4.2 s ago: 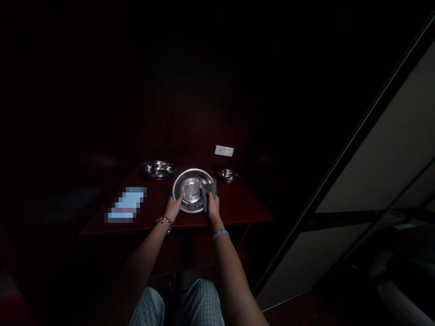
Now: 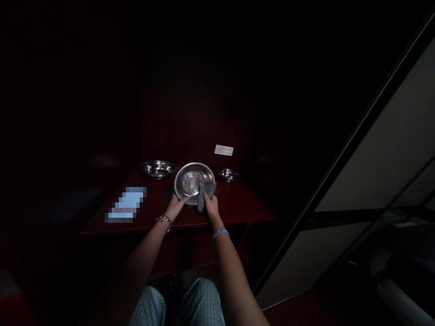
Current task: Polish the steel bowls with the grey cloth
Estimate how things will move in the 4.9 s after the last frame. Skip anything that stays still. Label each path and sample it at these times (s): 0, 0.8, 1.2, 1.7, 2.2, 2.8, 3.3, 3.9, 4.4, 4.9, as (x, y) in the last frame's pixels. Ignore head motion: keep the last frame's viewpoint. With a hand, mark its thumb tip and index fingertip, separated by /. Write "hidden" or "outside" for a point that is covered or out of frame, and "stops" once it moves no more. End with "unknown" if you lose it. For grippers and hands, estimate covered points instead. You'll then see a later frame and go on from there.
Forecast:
left hand: (189, 195)/(186, 186) (185, 187)/(185, 186) (188, 190)/(183, 182) (187, 193)/(186, 186) (180, 192)/(183, 193) (180, 192)/(183, 193) (181, 192)/(183, 193) stops

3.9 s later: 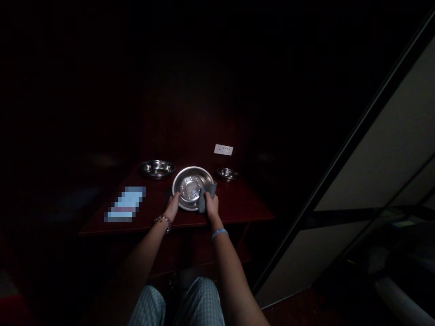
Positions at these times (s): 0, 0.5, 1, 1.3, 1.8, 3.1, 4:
left hand: (180, 191)/(182, 192) (180, 190)/(182, 191) (183, 190)/(182, 185) (188, 192)/(182, 183) (189, 194)/(187, 185) (180, 188)/(183, 187) (180, 186)/(182, 186)

